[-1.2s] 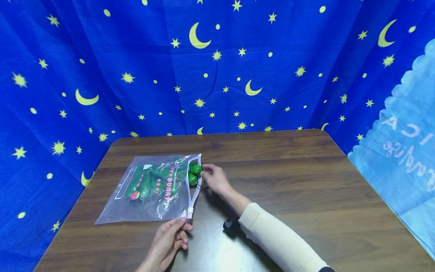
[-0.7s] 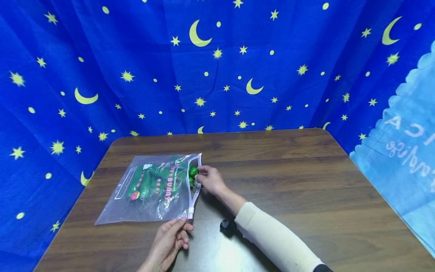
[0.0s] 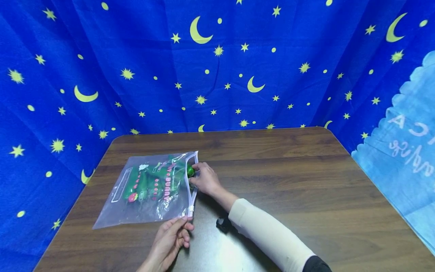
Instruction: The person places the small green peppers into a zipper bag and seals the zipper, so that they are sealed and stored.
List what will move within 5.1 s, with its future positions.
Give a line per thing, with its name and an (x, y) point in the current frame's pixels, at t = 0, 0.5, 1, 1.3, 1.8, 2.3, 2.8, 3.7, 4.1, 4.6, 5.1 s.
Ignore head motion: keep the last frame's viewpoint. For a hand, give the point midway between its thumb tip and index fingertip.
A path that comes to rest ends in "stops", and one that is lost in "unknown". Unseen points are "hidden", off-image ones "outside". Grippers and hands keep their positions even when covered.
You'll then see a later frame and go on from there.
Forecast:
clear zipper bag with pink lettering: (151, 190) (147, 193) (147, 192) (147, 192) (147, 192) (147, 192) (147, 193) (149, 195) (154, 196) (156, 197) (160, 199)
small green peppers: (183, 174) (172, 178) (171, 178) (171, 178) (171, 178) (171, 178) (171, 178) (173, 181) (178, 180) (180, 178) (184, 180)
left hand: (187, 219) (186, 220) (187, 219) (188, 218) (188, 217) (189, 216) (189, 218) (190, 226) (192, 231) (195, 237) (200, 241)
right hand: (189, 174) (184, 178) (193, 184) (193, 199) (189, 209) (188, 210) (189, 209) (191, 196) (193, 186) (197, 172) (202, 161)

